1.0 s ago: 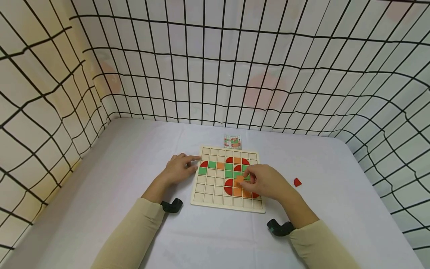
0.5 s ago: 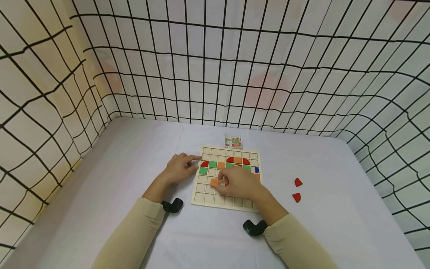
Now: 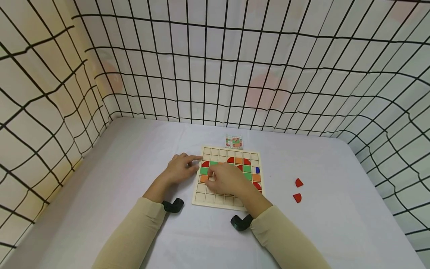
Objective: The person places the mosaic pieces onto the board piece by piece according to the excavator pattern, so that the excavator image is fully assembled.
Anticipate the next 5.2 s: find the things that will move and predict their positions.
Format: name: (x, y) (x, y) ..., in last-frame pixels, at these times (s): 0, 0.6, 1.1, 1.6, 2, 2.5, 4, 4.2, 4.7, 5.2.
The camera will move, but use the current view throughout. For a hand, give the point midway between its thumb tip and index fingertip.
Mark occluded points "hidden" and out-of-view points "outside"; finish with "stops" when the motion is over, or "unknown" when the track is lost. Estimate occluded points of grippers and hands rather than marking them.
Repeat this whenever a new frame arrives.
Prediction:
red quarter-circle mosaic tile: (299, 183) (299, 183) (299, 183) (299, 183) (299, 182) (298, 181) (235, 178) (223, 181) (203, 188) (202, 187)
right hand: (211, 180) (209, 180) (238, 175) (287, 179) (303, 186) (302, 186) (239, 181) (228, 183) (209, 189) (206, 189)

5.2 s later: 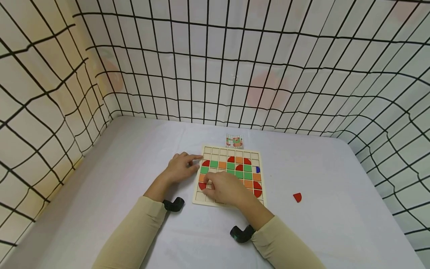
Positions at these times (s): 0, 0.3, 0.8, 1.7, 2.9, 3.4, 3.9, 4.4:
red quarter-circle mosaic tile: (298, 197) (298, 197) (298, 197) (298, 197) (287, 192) (254, 185) (220, 190) (211, 188)
right hand: (206, 188) (207, 188) (232, 181) (299, 196) (287, 195) (254, 188) (220, 193) (212, 190)

